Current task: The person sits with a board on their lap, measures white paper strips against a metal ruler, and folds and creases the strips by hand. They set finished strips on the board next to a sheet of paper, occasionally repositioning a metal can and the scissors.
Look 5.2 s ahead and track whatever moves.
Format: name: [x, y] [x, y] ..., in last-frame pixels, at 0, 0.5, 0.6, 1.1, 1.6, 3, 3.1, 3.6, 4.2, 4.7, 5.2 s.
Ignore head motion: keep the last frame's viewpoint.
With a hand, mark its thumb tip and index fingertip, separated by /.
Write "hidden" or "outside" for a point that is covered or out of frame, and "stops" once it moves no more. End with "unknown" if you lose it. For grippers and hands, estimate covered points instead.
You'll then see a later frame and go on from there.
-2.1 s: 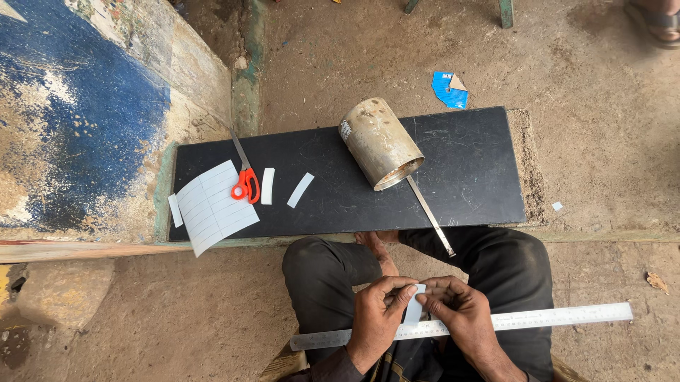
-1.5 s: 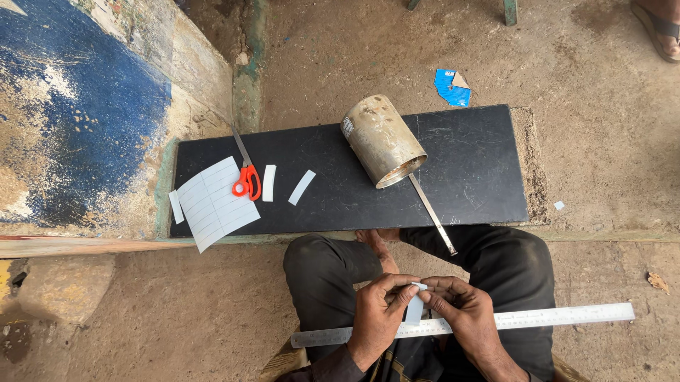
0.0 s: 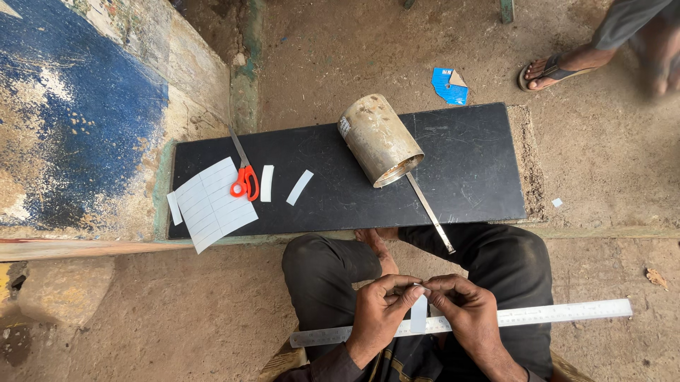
white paper strip: [419, 311] [417, 308] [416, 308] [416, 309] [416, 311] [413, 308] [416, 301] hidden hidden hidden [326, 198]
long metal ruler: [462, 323] [462, 323] [462, 323] [462, 323] [462, 323] [462, 323] [462, 323] [461, 323] [459, 323] [464, 321] [428, 247]
left hand: [419, 291]/[418, 285] [415, 289]/[416, 285] [416, 290]/[417, 285] [416, 290]/[416, 287] [418, 289]/[416, 287] [415, 292]/[415, 291] [415, 293]/[413, 291] [367, 208]/[365, 206] [348, 206]/[346, 202] [334, 202]/[332, 202] [336, 210]/[342, 197]
right hand: [432, 295]/[429, 288] [428, 294]/[426, 285] [428, 294]/[426, 286] [430, 296]/[427, 289] [430, 296]/[427, 290] [429, 297]/[425, 293] [428, 296]/[422, 292] [349, 355]/[334, 321] [442, 345]/[453, 325] [325, 341]/[322, 318] [354, 202]/[352, 187]

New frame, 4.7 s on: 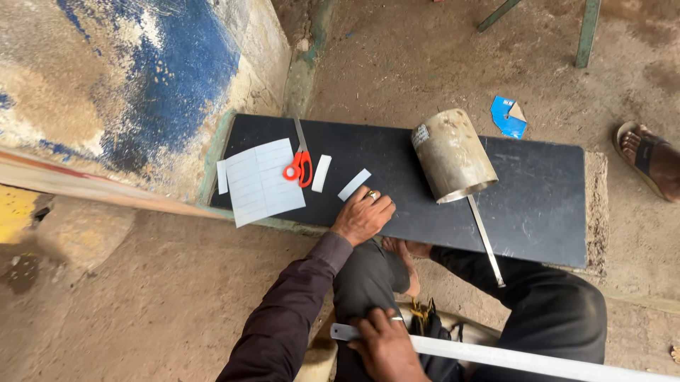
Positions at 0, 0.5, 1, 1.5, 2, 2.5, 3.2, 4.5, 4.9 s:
long metal ruler: [508, 359] [487, 275] [481, 271] [488, 280] [492, 284] [482, 278] [478, 271] [485, 276] [486, 274]
left hand: [393, 207]/[391, 206] [388, 215]/[397, 203] [373, 223]/[394, 211] [374, 231]/[390, 213] [399, 250]/[389, 212] [400, 248]/[389, 220] [405, 255]/[389, 218] [399, 252]/[393, 216] [399, 252]/[391, 216]
right hand: [353, 345]/[354, 321] [413, 212]/[413, 196] [406, 215]/[407, 199] [407, 218]/[409, 205] [403, 213]/[408, 207] [398, 212]/[405, 209] [399, 215]/[407, 212] [406, 211]/[410, 211] [410, 209]/[416, 208]

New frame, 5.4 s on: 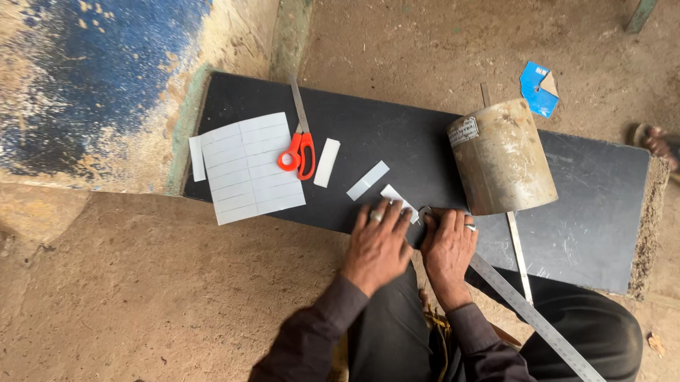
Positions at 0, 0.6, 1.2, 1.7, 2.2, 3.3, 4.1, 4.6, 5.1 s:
long metal ruler: [521, 305] [524, 313] [524, 311] [526, 313] [517, 307] [508, 315] [519, 330] [475, 365] [448, 353]
left hand: [410, 243]/[407, 207] [402, 239]/[408, 209] [403, 240]/[408, 209] [403, 240]/[409, 209] [409, 248]/[406, 212] [412, 246]/[408, 211] [408, 238]/[407, 212] [402, 210]/[394, 197] [401, 211]/[394, 193]
right hand: [429, 215]/[438, 216] [423, 223]/[432, 219] [428, 214]/[434, 215] [441, 221]/[445, 220] [423, 225]/[426, 210] [427, 227]/[426, 211] [424, 227]/[431, 208] [351, 332]/[348, 308] [391, 331]/[391, 305]

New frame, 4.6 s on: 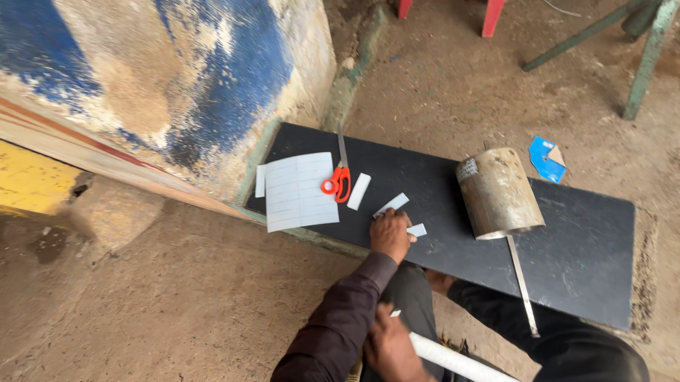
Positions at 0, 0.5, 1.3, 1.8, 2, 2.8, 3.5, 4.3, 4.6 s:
white paper strip: [412, 230] [414, 230] [472, 317] [368, 306] [392, 341] [258, 221] [316, 240] [528, 356] [522, 353]
long metal ruler: [478, 372] [454, 359] [454, 372] [425, 330] [418, 231] [269, 149] [264, 171] stops
red-handled scissors: [343, 168] [343, 168] [343, 168] [343, 168] [343, 168] [343, 167] [414, 233] [495, 381] outside
left hand: [418, 233]/[412, 221] [417, 233]/[412, 218] [459, 319]/[454, 309] [344, 313]/[353, 313] [370, 341]/[377, 323] [247, 212]/[247, 211] [296, 245]/[303, 242] [522, 354]/[518, 352] [514, 355]/[512, 351]
right hand: [366, 337]/[366, 314] [403, 340]/[404, 318] [477, 325]/[482, 316] [472, 331]/[482, 310] [461, 297]/[463, 280] [322, 177]/[348, 155] [411, 225]/[403, 224] outside/[493, 371] [495, 378]/[483, 371]

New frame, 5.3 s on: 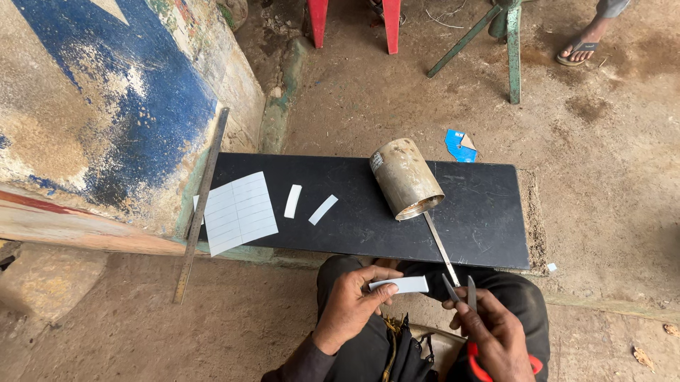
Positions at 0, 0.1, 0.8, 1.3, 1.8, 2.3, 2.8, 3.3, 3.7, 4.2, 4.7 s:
white paper strip: [401, 284] [401, 285] [408, 290] [431, 264] [447, 244] [459, 230] [460, 230] [460, 231] [462, 224] stops
red-handled scissors: [475, 327] [478, 326] [450, 318] [477, 302] [551, 285] [535, 258] [534, 257] [538, 259] [542, 252] [540, 244] [535, 244]
left hand: [395, 288]/[399, 277] [395, 289]/[399, 279] [402, 287]/[401, 282] [388, 261]/[387, 253] [482, 226]/[480, 223] [479, 259]/[474, 239] [486, 276]/[471, 241] [486, 276]/[471, 241] [485, 257]/[475, 232] [476, 255]/[472, 229] [472, 256]/[471, 231]
right hand: [463, 307]/[455, 292] [459, 305]/[454, 290] [411, 297]/[415, 286] [456, 279]/[450, 280] [513, 262]/[522, 263] [503, 248]/[505, 245] [497, 246]/[503, 246] [499, 243]/[506, 243] [505, 238]/[502, 233] [505, 240]/[496, 229] [503, 241]/[493, 234]

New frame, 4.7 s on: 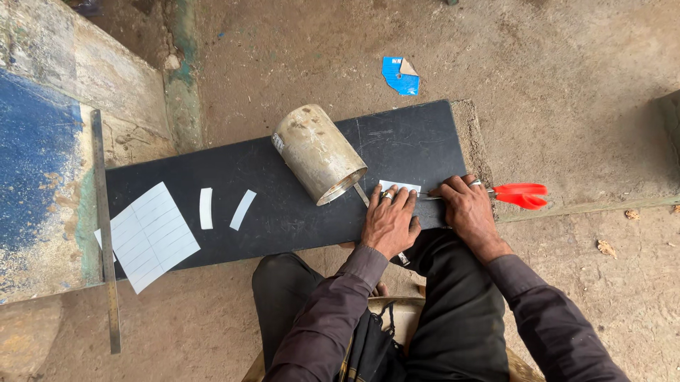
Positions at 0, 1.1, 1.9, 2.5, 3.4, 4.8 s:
white paper strip: [399, 187] [399, 186] [410, 215] [371, 257] hidden [380, 338]
red-handled scissors: [478, 193] [479, 199] [512, 229] [428, 175] [420, 182] [420, 182]
left hand: [416, 219]/[412, 190] [415, 218]/[412, 188] [438, 225]/[438, 218] [356, 239]/[355, 232] [384, 270]/[378, 262] [359, 334]/[371, 318]
right hand: [445, 197]/[433, 191] [445, 199]/[434, 194] [471, 204]/[469, 197] [389, 150]/[406, 125] [387, 256]/[390, 232] [368, 343]/[382, 321]

